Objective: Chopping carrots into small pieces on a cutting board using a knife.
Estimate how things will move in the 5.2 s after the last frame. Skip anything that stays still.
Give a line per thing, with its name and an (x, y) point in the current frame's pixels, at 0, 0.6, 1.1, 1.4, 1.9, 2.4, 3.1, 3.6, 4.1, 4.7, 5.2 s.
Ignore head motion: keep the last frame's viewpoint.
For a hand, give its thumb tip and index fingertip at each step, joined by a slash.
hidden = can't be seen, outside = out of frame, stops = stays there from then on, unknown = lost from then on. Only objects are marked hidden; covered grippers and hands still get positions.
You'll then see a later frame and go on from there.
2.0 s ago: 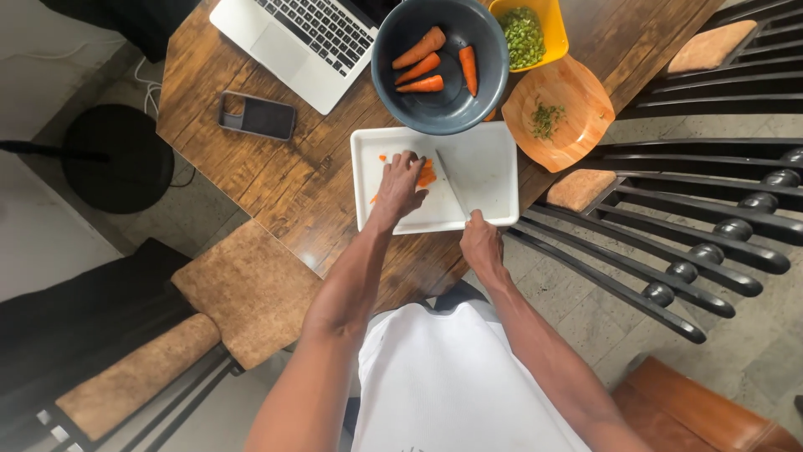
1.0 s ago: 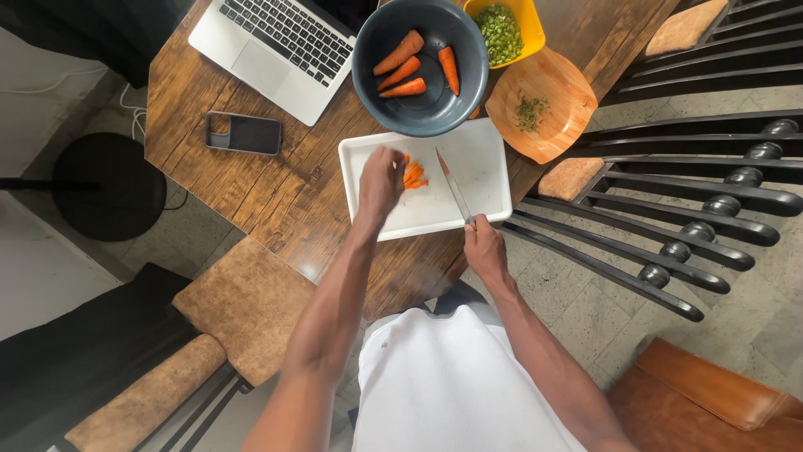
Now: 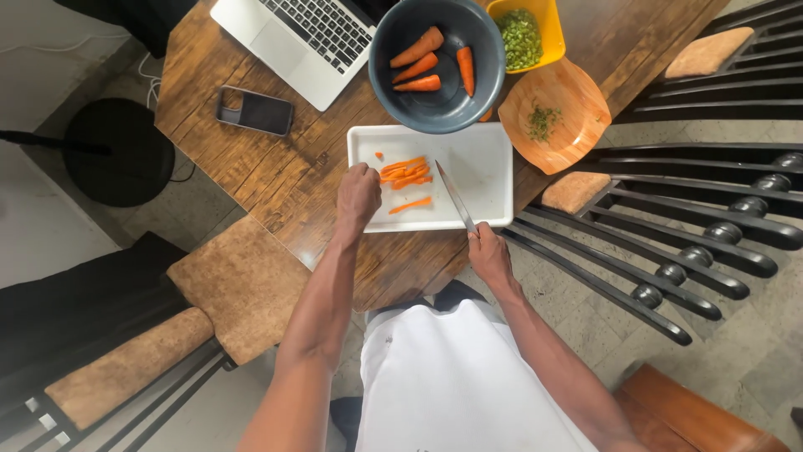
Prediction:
kitchen knife: (460, 207) (464, 208) (465, 207) (459, 205) (440, 200) (467, 203) (504, 205) (512, 213) (469, 223) (457, 219) (447, 208)
bunch of thin carrot strips: (405, 172) (405, 172) (405, 172) (405, 171) (415, 183) (422, 179) stops
short carrot chunk: (487, 116) (487, 116) (487, 116) (487, 116) (487, 116) (487, 116) hidden hidden (423, 205) (397, 240) (401, 224)
left hand: (374, 185)/(374, 185) (395, 183)/(388, 173) (406, 190)/(409, 189) (418, 195)/(408, 177) (412, 205)/(415, 164) (423, 195)/(419, 162) (499, 138)/(502, 112) (511, 151)/(511, 144) (428, 207)/(422, 205) (403, 237)/(406, 235) (408, 221)/(395, 217)
right hand: (471, 233)/(475, 237) (475, 236)/(478, 239) (476, 234)/(478, 237) (468, 234)/(472, 239) (451, 221)/(455, 219) (472, 234)/(474, 231) (513, 238)/(515, 234) (521, 239)/(521, 239) (491, 230)/(488, 226) (473, 222)/(469, 218) (464, 218)/(468, 210)

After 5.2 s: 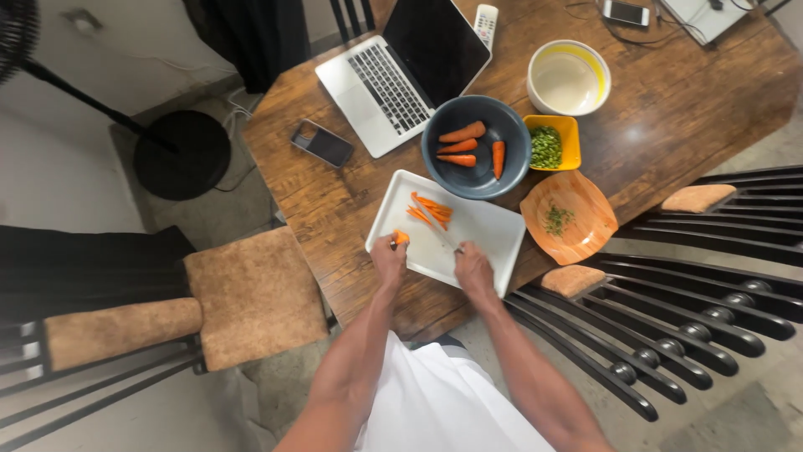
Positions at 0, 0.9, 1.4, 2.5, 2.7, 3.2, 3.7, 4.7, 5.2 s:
kitchen knife: (444, 239) (416, 232) (414, 231) (434, 238) (420, 232) (410, 231) (404, 226) (413, 237) (412, 233)
bunch of thin carrot strips: (430, 211) (404, 195) stops
short carrot chunk: (401, 237) (405, 227) (403, 227) (397, 220) (397, 222) (396, 219) (391, 218) (394, 221) (395, 224)
left hand: (406, 240)/(396, 235) (408, 238)/(406, 234) (405, 237)/(404, 232) (405, 232)/(389, 215) (404, 233)/(390, 213) (401, 234)/(401, 229) (396, 234)/(397, 223) (398, 236)/(397, 226) (402, 235)/(387, 214)
right hand: (457, 251)/(462, 246) (429, 254)/(433, 254) (432, 260)/(435, 255) (448, 251)/(454, 248) (433, 251)/(441, 249) (425, 250)/(427, 249) (421, 246)/(426, 244) (426, 258)/(433, 257) (426, 250)/(431, 250)

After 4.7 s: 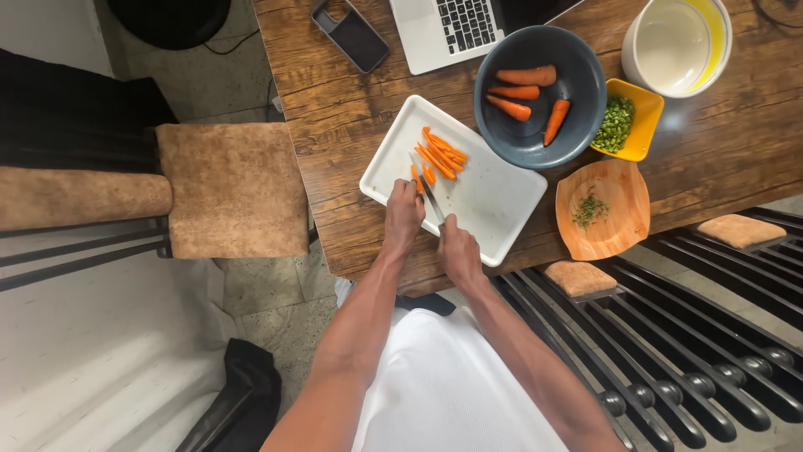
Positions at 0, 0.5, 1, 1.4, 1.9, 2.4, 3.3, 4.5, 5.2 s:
kitchen knife: (433, 202) (434, 198) (431, 197) (432, 198) (442, 200) (434, 205) (436, 205) (437, 207) (455, 185)
short carrot chunk: (417, 178) (419, 183) (418, 183) (422, 183) (419, 182) (416, 189) (419, 189) (408, 201) (412, 195)
left hand: (417, 195)/(418, 184) (423, 197)/(412, 169) (420, 198)/(410, 168) (421, 197)/(412, 168) (423, 199)/(409, 172) (407, 186)/(403, 151) (402, 186)/(415, 174) (401, 186)/(409, 172) (413, 197)/(419, 191)
right hand: (442, 229)/(449, 229) (444, 221)/(450, 222) (442, 223)/(448, 223) (445, 227)/(449, 225) (449, 223)/(456, 225) (444, 225)/(451, 225) (445, 223)/(450, 220) (446, 216)/(454, 210) (461, 210)/(469, 217)

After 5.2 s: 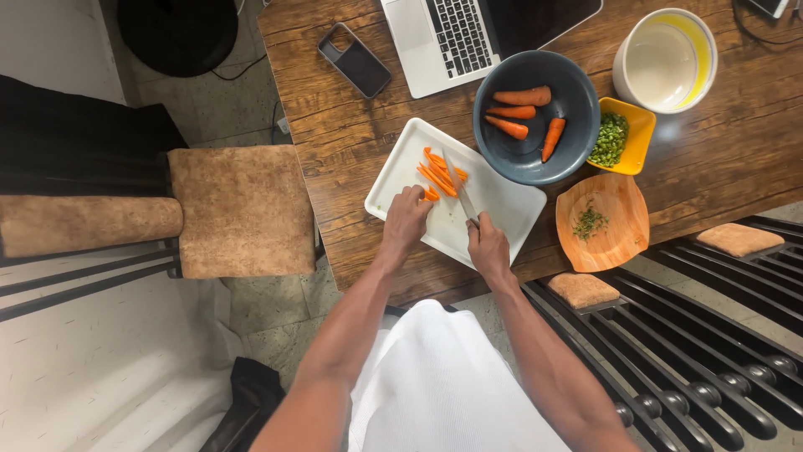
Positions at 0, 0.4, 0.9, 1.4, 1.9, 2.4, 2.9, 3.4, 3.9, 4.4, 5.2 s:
kitchen knife: (464, 200) (453, 217) (442, 219) (442, 219) (439, 215) (442, 218) (443, 219) (442, 213) (452, 212) (467, 207) (467, 212)
left hand: (424, 211)/(430, 206) (419, 213)/(421, 209) (411, 199)/(419, 184) (413, 201)/(419, 188) (422, 201)/(414, 197) (417, 199)/(422, 194) (416, 205)/(425, 199) (423, 196)/(427, 194) (426, 196)/(432, 176) (428, 191)/(436, 188) (422, 187)/(439, 173)
right hand: (470, 223)/(479, 230) (460, 235)/(468, 241) (452, 238)/(460, 238) (460, 243)/(458, 235) (452, 237)/(458, 234) (459, 246)/(458, 237) (459, 243)/(459, 235) (451, 233)/(460, 229) (460, 231)/(469, 237) (474, 234)/(480, 243) (472, 240)/(479, 248)

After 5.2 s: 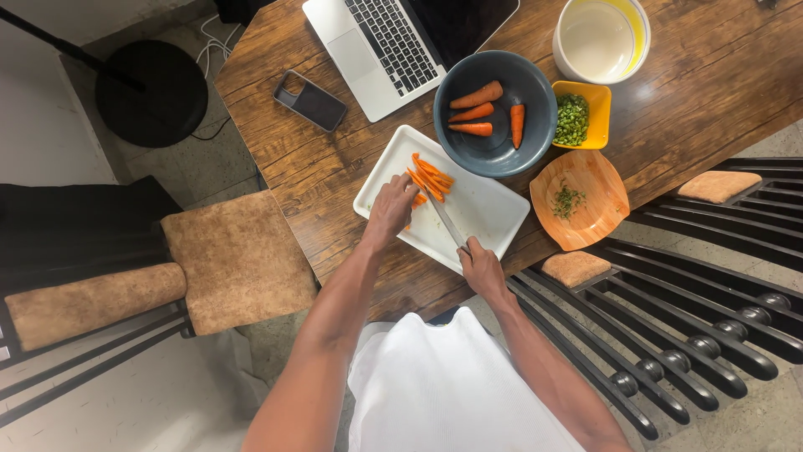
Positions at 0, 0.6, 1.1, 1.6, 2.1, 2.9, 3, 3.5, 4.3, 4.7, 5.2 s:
left hand: (401, 209)/(414, 193) (416, 212)/(410, 207) (405, 208)/(412, 198) (406, 204)/(399, 186) (405, 209)/(405, 202) (400, 196)/(412, 193) (401, 198)/(411, 193) (400, 199)/(408, 195) (406, 191)/(407, 182) (417, 194)/(422, 191) (411, 184)/(410, 167)
right hand: (461, 250)/(469, 255) (459, 249)/(467, 254) (453, 250)/(461, 255) (449, 244)/(457, 246) (447, 242)/(456, 245) (448, 237)/(453, 237) (449, 237)/(453, 237) (450, 237)/(456, 236) (449, 231)/(458, 232) (459, 231)/(469, 236) (453, 228)/(463, 231)

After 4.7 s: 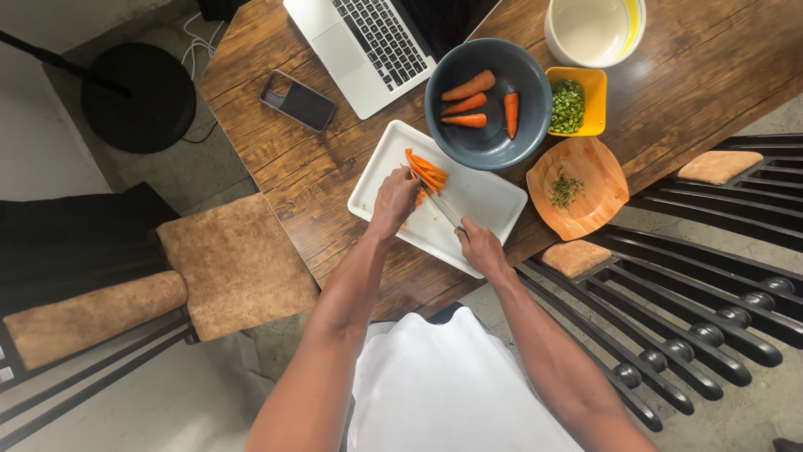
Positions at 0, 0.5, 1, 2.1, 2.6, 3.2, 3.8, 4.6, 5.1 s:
left hand: (413, 194)/(419, 191) (407, 184)/(405, 167) (395, 193)/(405, 187) (431, 204)/(421, 195) (410, 203)/(419, 197) (409, 190)/(412, 168) (394, 195)/(408, 189) (391, 200)/(401, 189) (391, 198)/(397, 197)
right hand: (458, 229)/(468, 234) (452, 227)/(462, 229) (450, 225)/(456, 224) (460, 221)/(467, 227) (461, 232)/(469, 240) (452, 228)/(461, 232) (449, 228)/(458, 229) (456, 225)/(456, 221) (459, 223)/(457, 222)

